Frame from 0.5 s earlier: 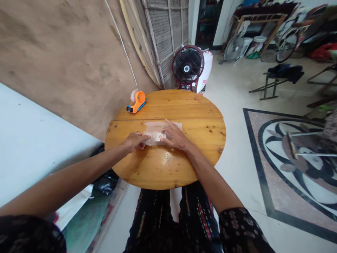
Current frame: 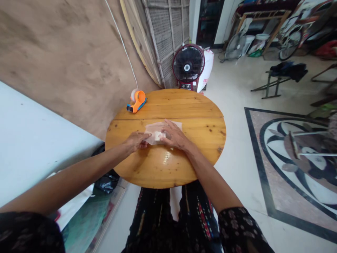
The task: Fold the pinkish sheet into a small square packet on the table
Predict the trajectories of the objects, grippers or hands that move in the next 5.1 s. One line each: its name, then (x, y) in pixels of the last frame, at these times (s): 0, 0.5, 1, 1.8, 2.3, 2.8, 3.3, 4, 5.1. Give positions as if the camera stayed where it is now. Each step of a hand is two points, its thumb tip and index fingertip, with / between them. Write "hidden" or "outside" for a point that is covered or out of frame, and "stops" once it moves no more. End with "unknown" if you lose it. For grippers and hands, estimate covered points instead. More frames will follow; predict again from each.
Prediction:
right hand: (161, 139)/(161, 133) (162, 140)/(161, 133) (161, 140)/(161, 132) (161, 140)/(161, 133) (160, 140)/(161, 132) (160, 140)/(160, 133) (163, 125)/(161, 124) (177, 135)/(183, 142) (164, 129)/(170, 136)

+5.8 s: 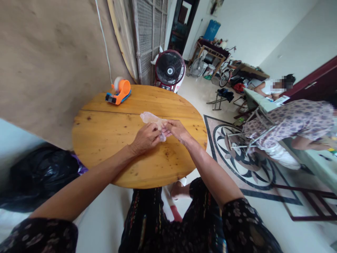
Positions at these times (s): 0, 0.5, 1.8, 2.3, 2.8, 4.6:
pinkish translucent sheet: (158, 125) (158, 125) (160, 127) (161, 127) (161, 124) (168, 127)
right hand: (163, 125)/(163, 128) (163, 134)/(161, 127) (166, 138)/(165, 124) (172, 126)/(168, 125) (164, 117)/(164, 118) (167, 114)/(163, 114)

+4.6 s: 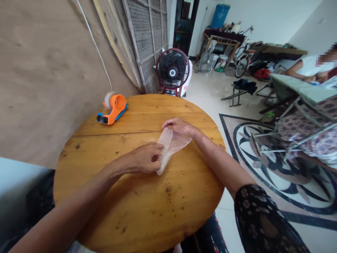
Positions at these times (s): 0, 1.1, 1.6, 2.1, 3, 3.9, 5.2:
pinkish translucent sheet: (170, 146) hidden (167, 147) (165, 149) stops
right hand: (167, 130)/(163, 130) (195, 148)/(186, 136) (198, 149)/(179, 146) unknown

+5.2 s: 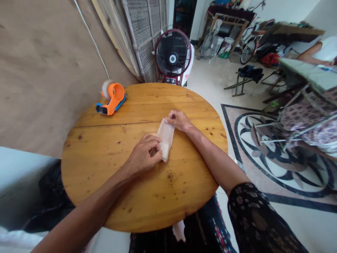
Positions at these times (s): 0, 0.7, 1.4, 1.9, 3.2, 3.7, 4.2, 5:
pinkish translucent sheet: (165, 138) (167, 139) (166, 139) (166, 138) (162, 143) (158, 151) (159, 150) (161, 153)
left hand: (160, 150)/(159, 154) (161, 151)/(160, 154) (161, 150)/(166, 142) (161, 151)/(169, 145) (160, 153)/(164, 144) (160, 149)/(155, 138) (158, 152)/(160, 139) (156, 161)/(161, 146)
right hand: (165, 121)/(170, 121) (166, 121)/(169, 121) (166, 121)/(170, 121) (166, 121)/(169, 121) (160, 130)/(171, 132) (156, 152)/(165, 153) (155, 161)/(160, 163) (160, 165)/(159, 168)

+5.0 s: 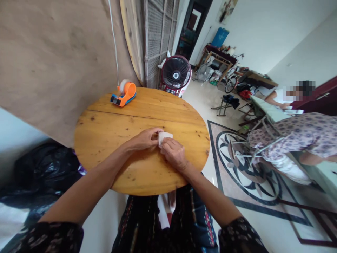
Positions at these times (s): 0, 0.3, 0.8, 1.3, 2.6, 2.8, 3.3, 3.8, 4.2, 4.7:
left hand: (162, 143)/(165, 134) (160, 147)/(167, 130) (162, 144)/(168, 132) (164, 137)/(164, 136) (161, 131)/(161, 130) (161, 129)/(161, 129) (159, 129)/(161, 129) (158, 130)/(161, 130) (160, 135)/(164, 130) (160, 132)/(162, 131)
right hand: (163, 147)/(161, 150) (164, 147)/(163, 149) (167, 142)/(169, 144) (164, 142)/(168, 126) (163, 136)/(167, 120) (162, 136)/(166, 121) (162, 136)/(164, 123) (162, 136)/(163, 131) (164, 132)/(163, 129) (163, 132)/(160, 130)

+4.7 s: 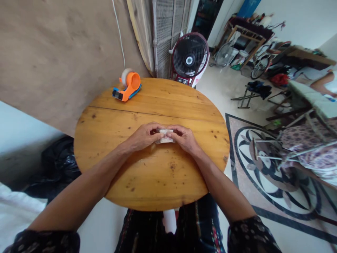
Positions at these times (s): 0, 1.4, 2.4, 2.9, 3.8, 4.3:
left hand: (164, 135)/(167, 133) (163, 133)/(167, 128) (162, 128)/(165, 124) (161, 141)/(163, 120) (158, 137)/(162, 122) (161, 140)/(167, 132)
right hand: (168, 135)/(165, 131) (167, 139)/(162, 133) (165, 139)/(166, 122) (166, 141)/(169, 120) (168, 142)/(170, 122) (168, 142)/(170, 123)

